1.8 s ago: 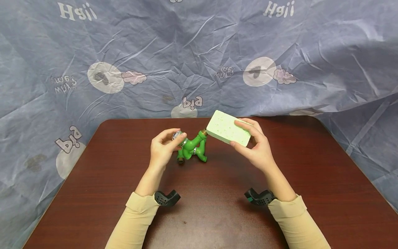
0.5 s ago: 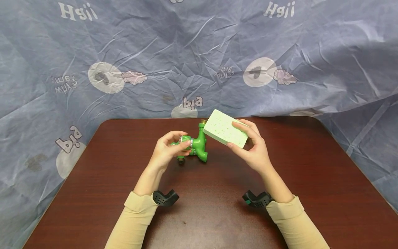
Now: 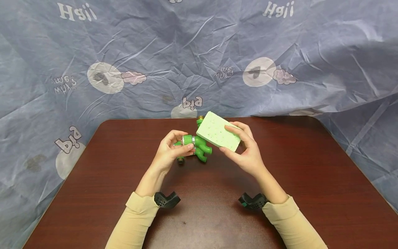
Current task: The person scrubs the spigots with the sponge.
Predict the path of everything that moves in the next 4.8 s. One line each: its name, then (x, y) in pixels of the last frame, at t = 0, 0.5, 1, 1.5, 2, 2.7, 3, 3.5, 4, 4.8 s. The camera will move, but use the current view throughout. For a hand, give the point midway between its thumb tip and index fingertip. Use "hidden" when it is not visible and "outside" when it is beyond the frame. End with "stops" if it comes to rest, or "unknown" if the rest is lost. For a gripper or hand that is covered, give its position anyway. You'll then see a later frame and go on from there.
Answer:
pale green sponge: (218, 132) (218, 142) (218, 140) (220, 148) (228, 134) (220, 136) (222, 135) (215, 138) (220, 132) (218, 133)
green spigot: (197, 141) (194, 139) (194, 141) (195, 138) (197, 140) (194, 145) (192, 148) (194, 149) (200, 144) (200, 145)
left hand: (194, 141) (193, 140) (196, 142) (191, 139) (191, 139) (194, 136) (197, 140) (203, 144) stops
right hand: (228, 139) (228, 148) (228, 146) (229, 152) (238, 139) (231, 141) (232, 140) (227, 143) (229, 137) (228, 138)

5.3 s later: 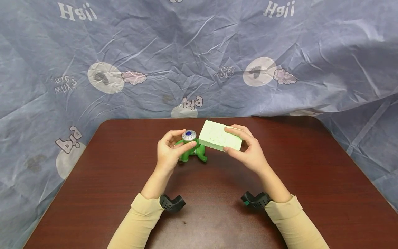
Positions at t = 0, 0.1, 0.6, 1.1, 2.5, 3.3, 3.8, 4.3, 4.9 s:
green spigot: (190, 144) (189, 144) (190, 146) (193, 147) (197, 142) (196, 149) (195, 151) (195, 144) (196, 141)
left hand: (195, 138) (194, 137) (194, 138) (193, 140) (195, 141) (198, 139) (200, 146) (198, 143) (195, 140)

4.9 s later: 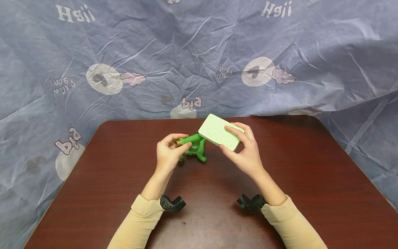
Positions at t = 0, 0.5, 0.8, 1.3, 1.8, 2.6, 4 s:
pale green sponge: (221, 133) (227, 128) (222, 135) (224, 130) (227, 128) (234, 129) (237, 141)
green spigot: (195, 141) (193, 138) (196, 137) (196, 137) (182, 131) (160, 129) (153, 140)
left hand: (194, 140) (189, 137) (191, 138) (191, 138) (179, 133) (156, 130) (148, 143)
right hand: (227, 138) (235, 132) (227, 137) (231, 134) (236, 131) (243, 130) (245, 143)

